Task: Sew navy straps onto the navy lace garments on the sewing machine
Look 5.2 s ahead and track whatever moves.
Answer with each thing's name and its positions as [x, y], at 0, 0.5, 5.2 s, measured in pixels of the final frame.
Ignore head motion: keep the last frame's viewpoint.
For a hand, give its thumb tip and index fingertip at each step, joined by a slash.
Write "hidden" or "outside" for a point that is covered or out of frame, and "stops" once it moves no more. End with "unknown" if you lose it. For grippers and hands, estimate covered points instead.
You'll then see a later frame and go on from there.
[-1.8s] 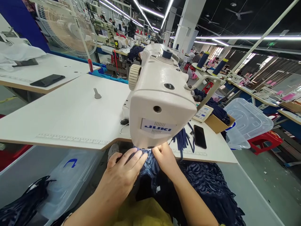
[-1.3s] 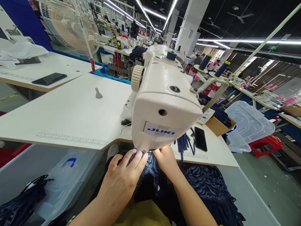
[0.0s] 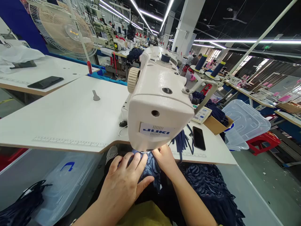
navy lace garment: [150, 171] [148, 179] hidden
left hand: [150, 172]/[147, 157] [138, 175]/[150, 164] unknown
right hand: [154, 146]/[153, 147] [152, 152]/[153, 151] [170, 164]/[166, 168]

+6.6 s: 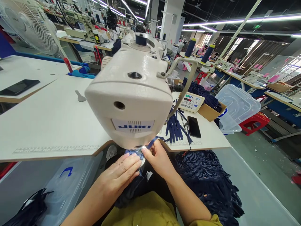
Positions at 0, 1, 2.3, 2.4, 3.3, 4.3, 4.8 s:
navy lace garment: [132, 181] [135, 181] [134, 183] [134, 184] [138, 181] hidden [142, 172]
left hand: [133, 174]/[141, 164] [139, 164]/[142, 154] [137, 165]/[139, 154] [136, 165]/[138, 155] [139, 163]/[142, 153] unknown
right hand: [143, 150]/[146, 146] [142, 140]/[139, 137] [140, 140]/[134, 136] [139, 141]/[134, 140] [141, 139]/[138, 142] [147, 144]/[145, 149] [144, 168]/[144, 168]

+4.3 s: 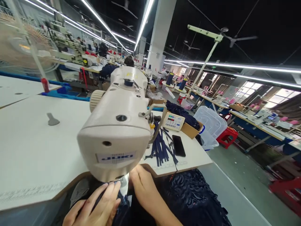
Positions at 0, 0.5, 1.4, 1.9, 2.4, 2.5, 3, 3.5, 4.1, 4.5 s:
navy lace garment: hidden [122, 212] outside [122, 214] [123, 210] [125, 208] [132, 203] [133, 201] [119, 191] [119, 190]
right hand: [131, 173]/[128, 180] [126, 204]/[126, 205] [123, 188]/[120, 191] [129, 177]/[130, 177] [129, 177]/[130, 177] [131, 177]/[131, 179] [154, 178]/[158, 181] [158, 175]/[159, 175] [132, 180]/[127, 178] [129, 177]/[124, 186]

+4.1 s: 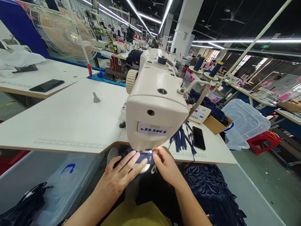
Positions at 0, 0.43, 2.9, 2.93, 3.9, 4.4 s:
navy lace garment: [145, 160] [145, 159] [161, 183] [163, 181] [153, 188] [137, 193]
right hand: [155, 154]/[150, 152] [152, 152]/[148, 157] [174, 169]/[175, 174] [183, 164]/[183, 170] [163, 166]/[161, 167] [142, 175]/[138, 173]

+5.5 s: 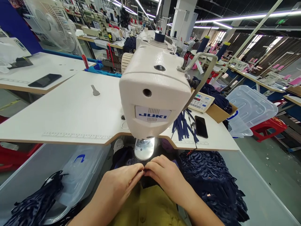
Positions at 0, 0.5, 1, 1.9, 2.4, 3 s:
navy lace garment: [147, 180] [143, 177] [140, 175] [129, 167] [144, 163] [145, 150]
navy strap: hidden hidden hidden [165, 174] [155, 146] hidden
left hand: [142, 174]/[144, 171] [141, 174]/[143, 171] [147, 175]/[145, 180] [146, 179]/[150, 171] [142, 159]/[144, 154] [143, 159]/[151, 152]
right hand: [147, 175]/[144, 171] [148, 169]/[146, 170] [147, 172]/[144, 170] [152, 175]/[154, 175] [148, 153]/[148, 151] [154, 138]/[153, 138]

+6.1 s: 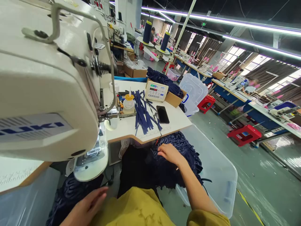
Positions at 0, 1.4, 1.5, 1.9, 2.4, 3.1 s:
navy lace garment: [165, 166] [60, 214] [72, 215] [93, 198] [107, 181] [107, 175]
right hand: [160, 154]/[159, 152] outside/[71, 217] [84, 210]/[85, 202] [100, 190]/[102, 193] [106, 160]/[109, 156] [104, 152]/[99, 158]

